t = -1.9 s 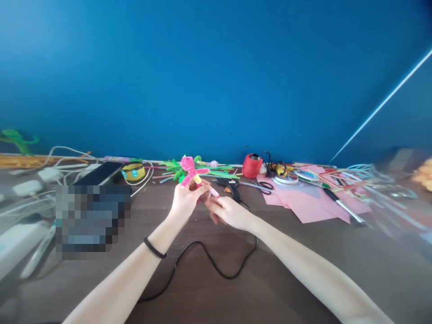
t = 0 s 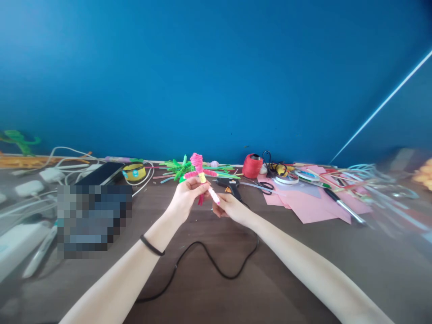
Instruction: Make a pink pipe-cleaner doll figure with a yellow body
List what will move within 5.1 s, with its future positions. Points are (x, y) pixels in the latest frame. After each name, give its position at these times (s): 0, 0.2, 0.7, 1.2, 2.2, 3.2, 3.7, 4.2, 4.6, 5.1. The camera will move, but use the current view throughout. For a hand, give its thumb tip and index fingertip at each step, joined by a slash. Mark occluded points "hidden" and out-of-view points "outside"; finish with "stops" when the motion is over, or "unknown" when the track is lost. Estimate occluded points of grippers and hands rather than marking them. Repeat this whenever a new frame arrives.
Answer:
pink pipe-cleaner doll with yellow body: (202, 177) (203, 179) (206, 183) (211, 187) (206, 178) (206, 178) (208, 182) (212, 183) (208, 180) (208, 181)
left hand: (212, 186)/(208, 185) (212, 187)/(209, 186) (205, 187)/(203, 193) (209, 194)/(205, 199) (212, 184)/(212, 186) (213, 186)/(211, 186) (206, 190)/(206, 192) (210, 192)/(212, 192) stops
right hand: (211, 195)/(211, 210) (206, 207)/(214, 218) (204, 215)/(207, 221) (213, 207)/(210, 213) (219, 185)/(226, 197) (208, 203)/(208, 215) (204, 215)/(212, 218) (220, 188)/(221, 200) (218, 189)/(222, 202) (217, 190)/(211, 194)

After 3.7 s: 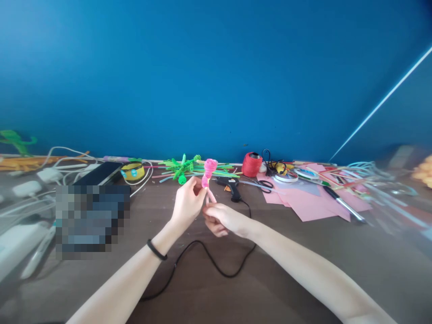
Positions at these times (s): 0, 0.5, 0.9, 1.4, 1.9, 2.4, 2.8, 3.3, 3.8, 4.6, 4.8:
left hand: (205, 189)/(205, 191) (209, 191)/(211, 191) (214, 187)/(210, 188) (212, 187)/(209, 190) (214, 189)/(212, 189) (211, 187)/(210, 186) (207, 188)/(210, 185) (211, 186)/(212, 181) (210, 187)/(210, 187) (214, 190)/(213, 189) (215, 192)/(215, 187)
right hand: (203, 214)/(211, 217) (219, 187)/(220, 199) (217, 188)/(221, 201) (216, 189)/(209, 193) (213, 199)/(215, 207) (210, 197)/(213, 200) (211, 196)/(218, 198) (215, 193)/(219, 199) (214, 194)/(215, 195) (216, 188)/(217, 193) (214, 188)/(218, 191)

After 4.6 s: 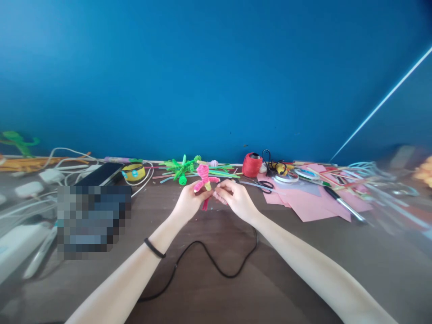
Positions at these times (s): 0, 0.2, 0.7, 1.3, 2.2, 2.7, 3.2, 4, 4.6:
right hand: (216, 189)/(217, 193) (215, 189)/(218, 191) (216, 189)/(219, 188) (214, 193)/(210, 190) (213, 193)/(216, 193) (213, 194)/(215, 197) (213, 197)/(213, 197) (214, 194)/(217, 194) (216, 197)/(209, 194)

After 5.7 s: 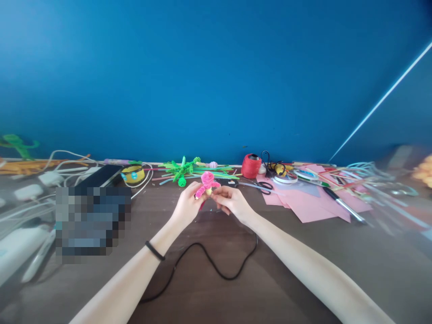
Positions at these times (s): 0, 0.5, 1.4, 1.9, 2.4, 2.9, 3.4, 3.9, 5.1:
pink pipe-cleaner doll with yellow body: (208, 190) (211, 191) (204, 192) (199, 191) (196, 192) (195, 191) (195, 190) (198, 194) (197, 193)
left hand: (210, 193)/(212, 190) (213, 196)/(213, 194) (209, 193)/(211, 197) (201, 190)/(205, 188) (197, 192)/(202, 191) (197, 190)/(201, 191) (196, 189)/(201, 190) (199, 193)/(204, 196) (198, 192)/(203, 195)
right hand: (212, 196)/(213, 197) (213, 201)/(214, 202) (210, 201)/(212, 205) (206, 205)/(207, 199) (206, 203)/(205, 202) (204, 205)/(203, 202) (231, 170)/(223, 170) (195, 175)/(192, 177) (197, 172)/(192, 172)

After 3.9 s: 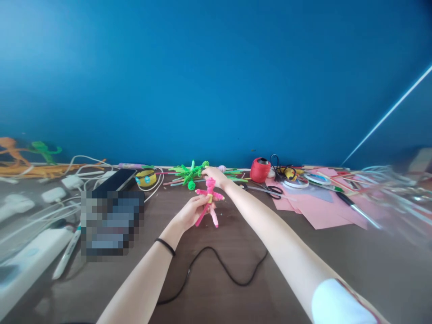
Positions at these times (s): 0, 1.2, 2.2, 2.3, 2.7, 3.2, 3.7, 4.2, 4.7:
pink pipe-cleaner doll with yellow body: (210, 198) (209, 198) (208, 196) (208, 196) (207, 196) (206, 194) (206, 193) (201, 185) (200, 181)
long light pink pipe cleaner: hidden hidden (207, 158) (208, 156) (215, 145) (241, 122) (252, 160) (248, 178) (249, 180)
left hand: (211, 197)/(216, 200) (211, 196)/(215, 200) (209, 195)/(214, 197) (209, 195)/(214, 197) (209, 195)/(214, 197) (208, 194)/(213, 194) (211, 197)/(213, 190) (205, 188)/(205, 187) (205, 185)/(202, 185)
right hand: (205, 178)/(202, 180) (206, 176)/(202, 175) (208, 159)/(205, 159) (210, 156)/(207, 156) (217, 147)/(214, 148) (241, 125)/(232, 127) (250, 158)/(241, 152) (245, 175)/(240, 174) (246, 177)/(240, 176)

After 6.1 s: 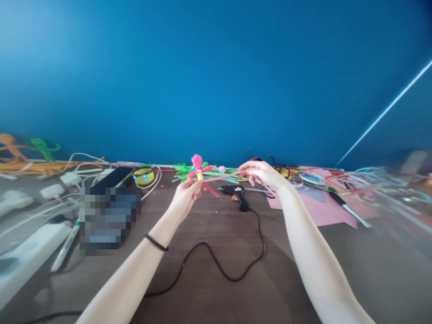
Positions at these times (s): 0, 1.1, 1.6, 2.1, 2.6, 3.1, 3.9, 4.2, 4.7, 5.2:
pink pipe-cleaner doll with yellow body: (200, 176) (208, 177) (209, 179) (208, 179) (207, 178) (205, 177) (200, 173) stops
long light pink pipe cleaner: (243, 173) (247, 186) (247, 190) (248, 198) (249, 205) (240, 209) (247, 231) (246, 228) (245, 189) (251, 207)
left hand: (203, 181)/(202, 185) (211, 184)/(212, 187) (214, 187)/(211, 185) (212, 185)/(214, 184) (210, 185)/(212, 186) (209, 184)/(209, 186) (204, 179)/(205, 181) (202, 178)/(204, 182) (205, 181)/(207, 184) (207, 183)/(207, 183)
right hand: (246, 172)/(239, 172) (217, 186)/(215, 190) (215, 185)/(215, 192) (214, 183)/(218, 192) (213, 185)/(212, 188) (209, 185)/(212, 190) (210, 183)/(212, 193) (210, 187)/(206, 186) (213, 180)/(210, 181) (206, 185)/(207, 188)

